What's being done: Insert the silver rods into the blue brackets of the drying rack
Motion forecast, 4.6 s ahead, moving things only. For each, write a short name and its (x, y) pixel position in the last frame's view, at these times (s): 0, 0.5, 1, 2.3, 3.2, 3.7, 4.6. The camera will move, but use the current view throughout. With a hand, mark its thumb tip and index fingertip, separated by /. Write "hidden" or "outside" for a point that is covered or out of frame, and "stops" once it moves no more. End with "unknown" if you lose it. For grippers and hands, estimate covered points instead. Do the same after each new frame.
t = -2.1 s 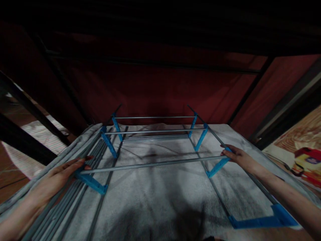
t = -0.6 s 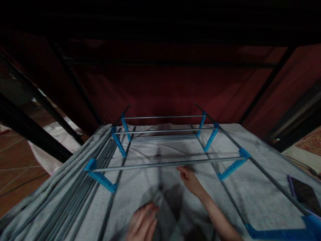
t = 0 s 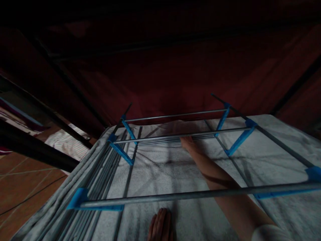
pair of silver rods: (176, 139) (177, 136) (178, 134) (198, 225) (182, 240) (187, 228) (192, 238)
pair of silver rods: (176, 141) (177, 138) (178, 136) (198, 226) outside outside outside
pair of silver rods: (176, 142) (177, 140) (178, 138) (199, 231) outside outside outside

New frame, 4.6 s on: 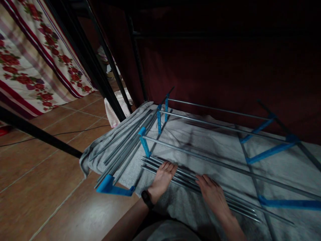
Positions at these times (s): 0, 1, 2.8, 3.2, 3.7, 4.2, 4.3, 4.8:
pair of silver rods: (201, 182) (199, 176) (191, 170) (192, 170) stops
pair of silver rods: (193, 189) (189, 184) stops
left hand: (171, 171)/(178, 167) (145, 161)/(142, 153) (212, 173)/(215, 171) (233, 188)/(242, 191) stops
right hand: (198, 182)/(195, 178) (194, 175)/(191, 172) unknown

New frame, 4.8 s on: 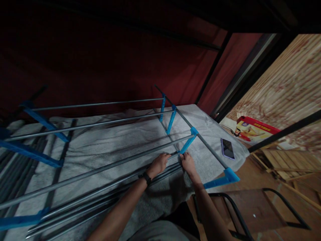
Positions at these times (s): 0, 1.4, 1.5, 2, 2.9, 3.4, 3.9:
pair of silver rods: (125, 177) (121, 181) (120, 184) stops
pair of silver rods: (118, 193) (118, 193) (118, 193) (109, 209) (118, 188) (105, 164) (112, 151)
left hand: (166, 161)/(172, 157) (166, 162)/(171, 158) (164, 164)/(169, 157) (130, 204)/(142, 189) (126, 181)/(131, 173) (113, 164)/(119, 158) (100, 162)/(106, 158)
right hand: (181, 155)/(181, 156) (181, 160)/(177, 156) (182, 160)/(180, 155) (169, 179)/(162, 175) (152, 172)/(146, 169) (127, 160)/(118, 159) (128, 150)/(124, 150)

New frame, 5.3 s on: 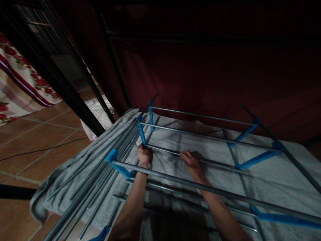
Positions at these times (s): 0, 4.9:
pair of silver rods: (191, 158) (185, 134)
left hand: (147, 150)/(147, 144) (199, 142)/(199, 136)

